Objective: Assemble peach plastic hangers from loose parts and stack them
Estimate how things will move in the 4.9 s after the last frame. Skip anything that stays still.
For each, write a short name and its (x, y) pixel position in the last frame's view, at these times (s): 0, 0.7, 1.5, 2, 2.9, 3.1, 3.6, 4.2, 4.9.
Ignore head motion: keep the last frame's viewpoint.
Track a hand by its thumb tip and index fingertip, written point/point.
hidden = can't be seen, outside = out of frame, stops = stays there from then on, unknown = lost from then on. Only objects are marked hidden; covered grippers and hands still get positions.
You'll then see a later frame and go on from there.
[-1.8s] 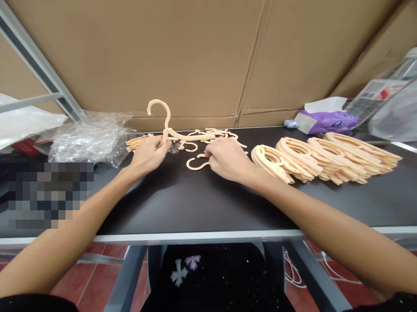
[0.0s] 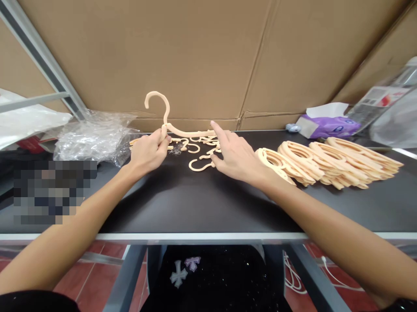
peach hanger body with hook: (165, 128) (173, 134) (172, 134) (172, 133) (173, 136) (174, 137) (174, 136) (161, 157) (157, 162)
small peach hook: (201, 167) (201, 167) (204, 167) (178, 161) (178, 161) (178, 161) (178, 161) hidden hidden
peach notched hanger arm extension: hidden hidden hidden (220, 157) hidden hidden hidden (209, 161) (209, 162)
left hand: (167, 138)/(165, 140) (173, 144)/(170, 148) (174, 143)/(170, 150) (176, 144)/(172, 150) (180, 149)/(171, 148) (180, 143)/(167, 154) (178, 140)/(171, 142) (197, 165)/(196, 164) (194, 167)/(194, 169)
right hand: (217, 153)/(211, 122) (229, 157)/(225, 160) (211, 156)/(205, 160) (233, 152)/(226, 154) (235, 145)/(230, 145) (228, 138)/(223, 141) (210, 152)/(217, 158) (204, 167)/(209, 171) (210, 153)/(217, 165)

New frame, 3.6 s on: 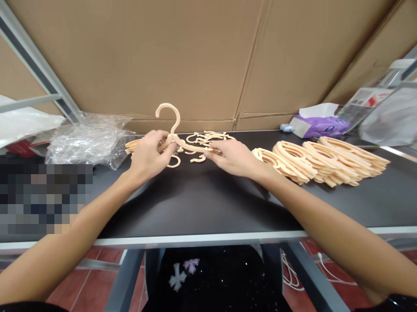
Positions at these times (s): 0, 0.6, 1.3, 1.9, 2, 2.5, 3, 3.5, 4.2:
peach hanger body with hook: (171, 138) (158, 159) (154, 164) (153, 164) (154, 164) (151, 168) (151, 167) (154, 167) (155, 167)
left hand: (175, 142)/(168, 144) (194, 167)/(193, 166) (191, 169)/(191, 171) (188, 171)/(190, 174) (187, 171)/(189, 173) (188, 172)/(189, 175) (190, 173)/(189, 176) stops
right hand: (208, 153)/(214, 159) (202, 168)/(206, 172) (207, 154)/(215, 166) (205, 166)/(205, 166) (205, 166)/(206, 167) (208, 166)/(204, 163) (204, 163)/(213, 172) (204, 169)/(212, 177) (206, 169)/(210, 176)

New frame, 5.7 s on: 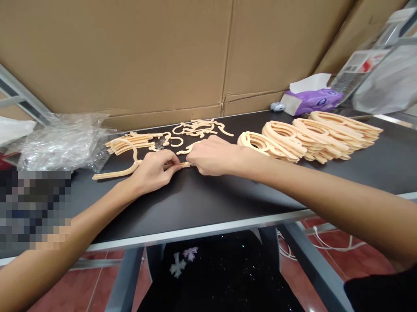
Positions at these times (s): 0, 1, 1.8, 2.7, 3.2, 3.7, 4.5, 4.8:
peach hanger body with hook: (137, 162) (138, 166) (140, 170) (144, 149) (151, 114) (167, 114) (205, 112) (203, 113)
peach notched hanger arm extension: hidden (205, 159) (199, 167) (217, 147) (238, 116) (263, 97) (256, 101) (251, 98)
peach notched hanger arm extension: (188, 150) (187, 149) (170, 140) (111, 116) (130, 124) (142, 130) (159, 144) (165, 149)
left hand: (179, 165)/(177, 168) (179, 166)/(178, 169) (170, 142)/(173, 150) (114, 113)/(123, 130) (137, 124)/(138, 137) (151, 129)/(150, 142) (164, 143)/(159, 156) (167, 151)/(162, 159)
right hand: (200, 162)/(196, 166) (194, 150)/(192, 153) (178, 143)/(174, 147) (168, 158)/(172, 160) (190, 123)/(183, 126) (161, 147)/(171, 150) (192, 126)/(193, 124) (190, 131)/(191, 130)

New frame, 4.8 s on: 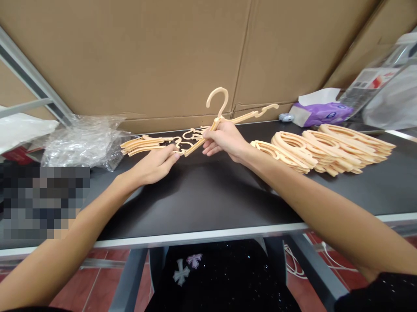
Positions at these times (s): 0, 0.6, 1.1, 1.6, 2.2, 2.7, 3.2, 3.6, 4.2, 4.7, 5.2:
peach hanger body with hook: (218, 120) (214, 124) (213, 126) (211, 127) (212, 128) (212, 129) stops
peach notched hanger arm extension: (266, 108) (258, 105) (255, 104) (251, 104) (252, 109) (251, 111) (250, 111) (248, 110) (257, 114) (262, 119) (264, 123)
peach notched hanger arm extension: (178, 153) (178, 159) (178, 162) stops
left hand: (180, 154)/(174, 162) (178, 160)/(179, 162) (179, 162)/(181, 164) (180, 164)/(181, 168) (182, 162)/(182, 166) (181, 163)/(182, 167) (181, 163)/(182, 166) (182, 163)/(183, 166) stops
right hand: (203, 136)/(204, 136) (201, 141)/(201, 140) (202, 143)/(200, 142) (200, 145)/(200, 144) (199, 145)/(201, 144) (199, 144)/(201, 144) (199, 144)/(201, 144) (199, 144)/(201, 144) (200, 144)/(200, 145) (202, 144)/(199, 144) (203, 146)/(198, 145)

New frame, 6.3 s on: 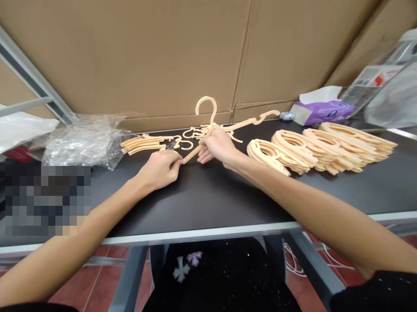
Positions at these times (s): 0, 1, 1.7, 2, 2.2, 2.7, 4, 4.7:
peach hanger body with hook: (211, 127) (217, 121) (216, 120) (219, 119) (218, 121) (225, 120) (227, 126) (228, 127)
peach notched hanger arm extension: (267, 114) (268, 125) (267, 123) (268, 122) (263, 128) (265, 118) (262, 116) (254, 120)
peach notched hanger arm extension: (179, 161) (171, 151) (171, 151) (174, 147) (174, 147) (178, 149) (181, 150) (183, 153)
left hand: (178, 160)/(182, 164) (179, 156)/(178, 148) (179, 153)/(178, 151) (176, 148)/(174, 157) (174, 148)/(173, 156) (177, 151)/(178, 154) (175, 154)/(174, 162) (179, 157)/(175, 164)
right hand: (201, 143)/(198, 136) (200, 134)/(201, 131) (199, 134)/(202, 131) (201, 133)/(203, 131) (195, 135)/(201, 133) (186, 144)/(189, 143) (188, 150)/(193, 148) (190, 153)/(193, 151)

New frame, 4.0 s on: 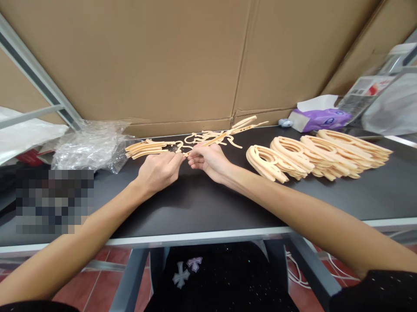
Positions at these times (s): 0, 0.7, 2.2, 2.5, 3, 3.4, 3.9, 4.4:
peach hanger body with hook: (227, 133) (228, 133) (226, 138) (228, 143) (227, 140) (228, 138) (226, 136) (231, 130)
peach notched hanger arm extension: (260, 124) (253, 127) (274, 124) (262, 113) (263, 112) (268, 121) (271, 124) (272, 104)
peach notched hanger arm extension: (183, 154) (185, 158) (182, 161) (175, 152) (175, 152) (181, 157) (182, 160) (182, 168)
left hand: (177, 158)/(176, 166) (181, 162)/(177, 168) (181, 162)/(182, 166) (175, 152)/(172, 164) (174, 147)/(176, 159) (182, 160)/(181, 165) (182, 162)/(181, 169) (183, 169)/(176, 177)
right hand: (190, 154)/(194, 153) (191, 157)/(194, 155) (191, 161)/(197, 156) (187, 164)/(191, 155) (187, 162)/(190, 156) (191, 159)/(192, 157) (191, 159)/(194, 155) (189, 167)/(195, 158)

